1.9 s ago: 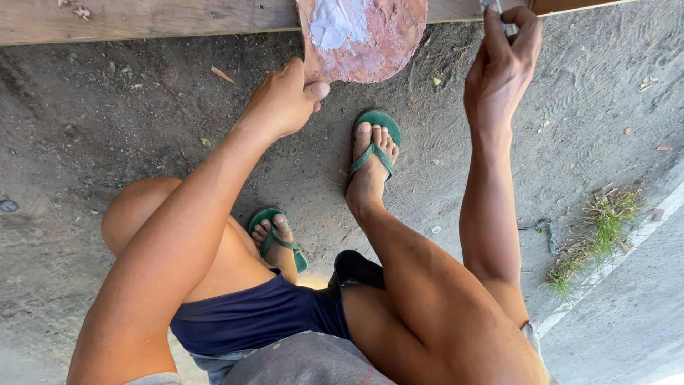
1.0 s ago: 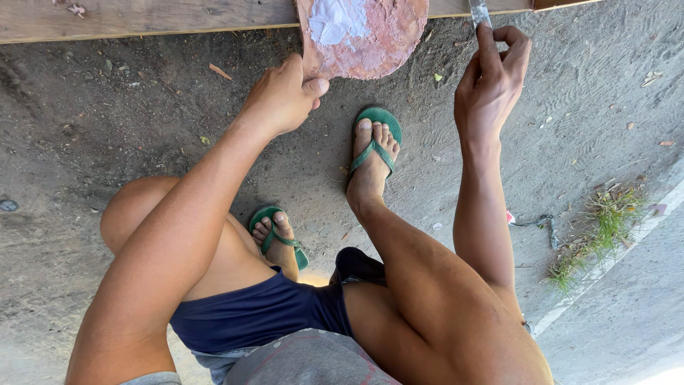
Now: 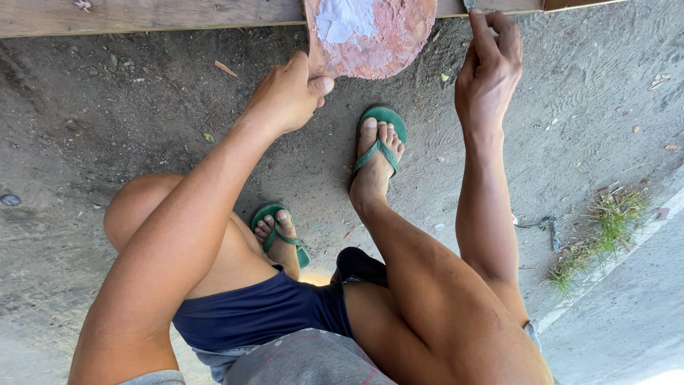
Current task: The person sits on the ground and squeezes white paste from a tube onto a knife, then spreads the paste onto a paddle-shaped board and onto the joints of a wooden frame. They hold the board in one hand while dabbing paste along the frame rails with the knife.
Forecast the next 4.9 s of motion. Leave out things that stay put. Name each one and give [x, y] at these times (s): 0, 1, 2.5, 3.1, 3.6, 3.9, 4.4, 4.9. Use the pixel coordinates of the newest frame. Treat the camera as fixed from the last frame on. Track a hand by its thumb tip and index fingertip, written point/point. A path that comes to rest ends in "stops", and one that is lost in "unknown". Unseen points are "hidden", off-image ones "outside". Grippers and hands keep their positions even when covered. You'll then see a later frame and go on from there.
pink paddle-shaped board with white paste: [370, 27] [283, 20] [295, 33] [286, 32] stops
knife with dark handle: [469, 5] [406, 16] [421, 44] [423, 42] [396, 23] [405, 23] [391, 24] [389, 23]
left hand: [328, 80]/[310, 79] [271, 12]/[287, 42] [273, 5]/[305, 31] [265, 5]/[294, 27] [265, 5]/[295, 22] [267, 5]/[292, 34] [267, 8]/[292, 31] [265, 7]/[292, 28]
right hand: [480, 42]/[475, 9] [398, 54]/[404, 17] [433, 74]/[435, 51] [432, 66]/[434, 41] [415, 45]/[406, 22] [421, 54]/[409, 31] [415, 47]/[400, 29] [420, 46]/[404, 27]

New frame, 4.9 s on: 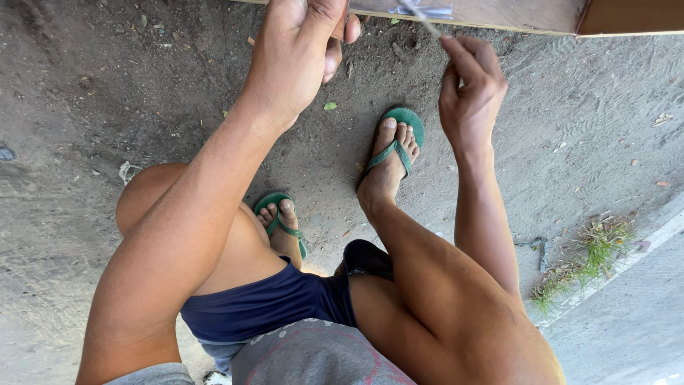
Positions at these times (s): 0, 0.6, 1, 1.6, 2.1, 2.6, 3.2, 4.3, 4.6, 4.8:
knife with dark handle: [431, 28] [451, 20] [424, 24] [477, 20] [477, 27] [478, 19] [458, 23] [419, 26] [410, 39] [430, 33]
left hand: outside/[349, 17] outside/[352, 18] outside/[353, 19] outside/[353, 20] outside/[350, 22] outside/[342, 22] outside/[347, 20] outside/[339, 25] outside/[336, 36] outside/[339, 20]
right hand: [457, 55]/[445, 34] [463, 53]/[452, 25] [443, 56]/[430, 31] [491, 55]/[487, 28] [483, 61]/[478, 31] [491, 56]/[484, 25] [478, 61]/[471, 28] [451, 62]/[429, 26] [443, 69]/[428, 42] [447, 67]/[437, 37]

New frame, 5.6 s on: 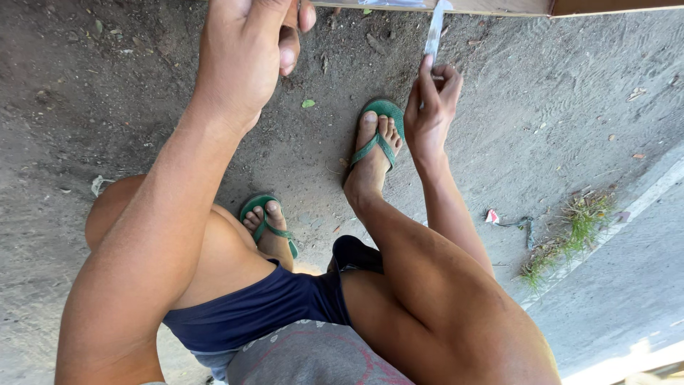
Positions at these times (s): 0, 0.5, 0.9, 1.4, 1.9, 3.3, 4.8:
knife with dark handle: [433, 43] [473, 50] [438, 47] [368, 24] [344, 3] [336, 2] outside
left hand: outside/[302, 17] outside/[309, 31] outside/[295, 22] outside/[278, 13] outside/[241, 16] outside/[235, 29] outside/[216, 25]
right hand: [423, 78]/[427, 51] [478, 81]/[485, 62] [449, 76]/[455, 57] [393, 51]/[387, 30] [365, 32]/[347, 11] [368, 37]/[345, 14] [362, 34]/[332, 7]

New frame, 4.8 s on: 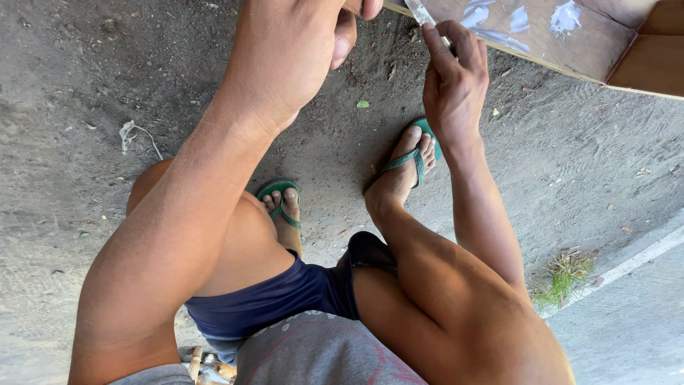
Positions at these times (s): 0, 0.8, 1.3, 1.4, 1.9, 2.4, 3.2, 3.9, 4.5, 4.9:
knife with dark handle: [423, 17] [412, 24] [582, 61] [653, 74] outside outside outside outside outside outside
left hand: outside/[360, 15] outside/[349, 19] outside outside [151, 33]/[178, 31] [158, 32]/[182, 40] [206, 9]/[216, 19] [196, 13]/[206, 13] [151, 49]/[164, 56] [151, 50]/[164, 57]
right hand: [440, 57]/[424, 25] [444, 56]/[435, 31] [568, 104]/[570, 91] [624, 124]/[625, 115] outside outside outside outside outside outside

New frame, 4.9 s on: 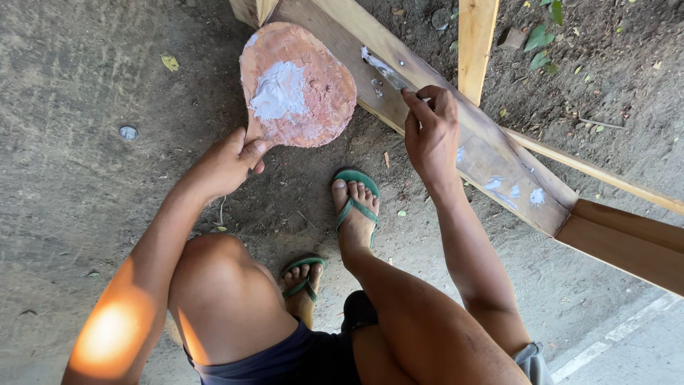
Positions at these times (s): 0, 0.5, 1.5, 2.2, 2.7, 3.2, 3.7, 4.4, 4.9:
pink paddle-shaped board with white paste: [297, 86] [295, 85] [305, 83] [317, 77] [317, 76] [315, 77] stops
knife with dark handle: [393, 79] [396, 68] [391, 89] [333, 110] [333, 105] [342, 124] [392, 82] [385, 82] [393, 78]
left hand: [263, 143]/[261, 147] [262, 143]/[260, 147] [287, 132]/[295, 135] [288, 135]/[276, 141] [286, 134]/[273, 140] [282, 134]/[269, 140] stops
right hand: [413, 108]/[405, 91] [419, 87]/[405, 71] [402, 115]/[396, 87] [359, 137]/[348, 119] [360, 133]/[348, 113] [364, 141]/[351, 122] [409, 108]/[402, 89] [404, 114]/[394, 92] [411, 108]/[402, 83]

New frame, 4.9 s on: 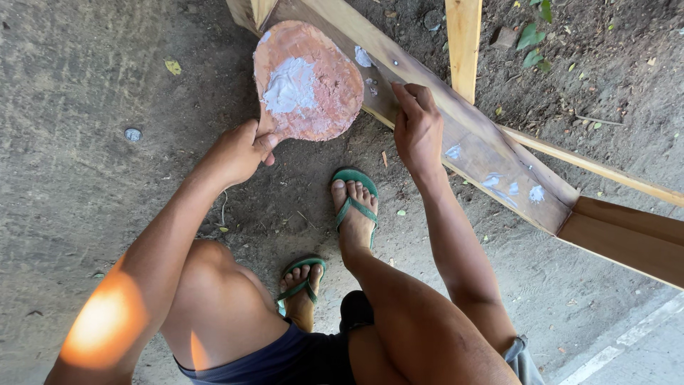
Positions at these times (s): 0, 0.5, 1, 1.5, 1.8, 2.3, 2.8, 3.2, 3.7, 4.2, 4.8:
pink paddle-shaped board with white paste: [308, 81] [308, 81] [306, 80] [289, 84] [289, 78] [301, 74] [302, 78] stops
knife with dark handle: [387, 79] [396, 78] [395, 79] [408, 72] [403, 76] [400, 76] [383, 80] [388, 84] [383, 77] [377, 80] [398, 81]
left hand: [275, 135]/[266, 143] [277, 134]/[268, 140] [271, 134]/[271, 133] [262, 124]/[258, 131] [259, 115]/[263, 122] [266, 112]/[266, 125] [268, 122]/[265, 127] [266, 122]/[265, 128] [267, 125]/[262, 133] stops
right hand: [406, 108]/[396, 84] [409, 114]/[400, 89] [409, 116]/[403, 100] [417, 105]/[415, 78] [414, 106]/[411, 81] [408, 106]/[405, 85] [395, 109]/[390, 90] [403, 107]/[393, 88] [398, 103]/[391, 85] [392, 114]/[382, 92] [408, 111]/[396, 87]

